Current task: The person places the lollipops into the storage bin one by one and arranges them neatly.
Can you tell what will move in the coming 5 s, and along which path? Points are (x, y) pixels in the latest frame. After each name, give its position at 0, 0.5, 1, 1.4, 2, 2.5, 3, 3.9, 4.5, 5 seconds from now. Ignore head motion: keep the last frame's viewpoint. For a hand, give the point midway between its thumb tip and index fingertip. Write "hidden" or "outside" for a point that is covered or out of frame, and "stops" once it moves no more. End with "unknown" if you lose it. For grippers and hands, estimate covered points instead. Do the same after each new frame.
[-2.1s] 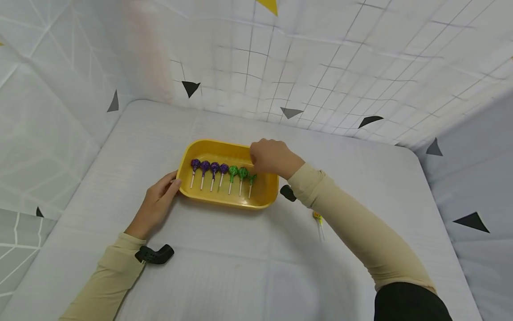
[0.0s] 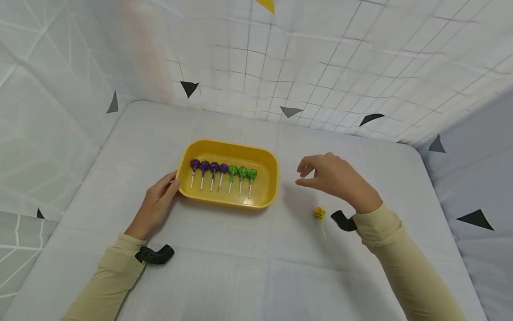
yellow lollipop: (321, 218) (321, 218) (321, 218) (321, 218) (319, 217) (319, 218) (319, 218) (318, 212) (317, 199) (311, 191)
right hand: (304, 180) (315, 194) (321, 203) (322, 209) (322, 214) (323, 215) (323, 216) (323, 210) (321, 198) (316, 189)

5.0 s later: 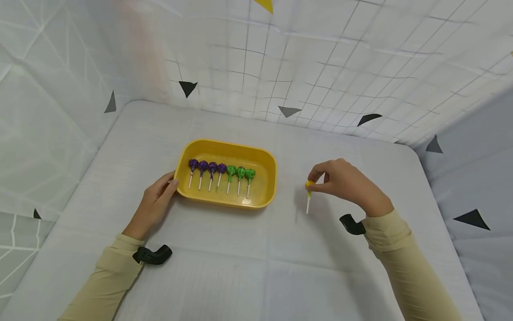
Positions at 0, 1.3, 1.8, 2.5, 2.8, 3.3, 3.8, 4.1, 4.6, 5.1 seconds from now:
yellow lollipop: (309, 191) (287, 177) (276, 176) (265, 178) (262, 179) stops
right hand: (314, 189) (293, 175) (280, 173) (269, 174) (266, 175) stops

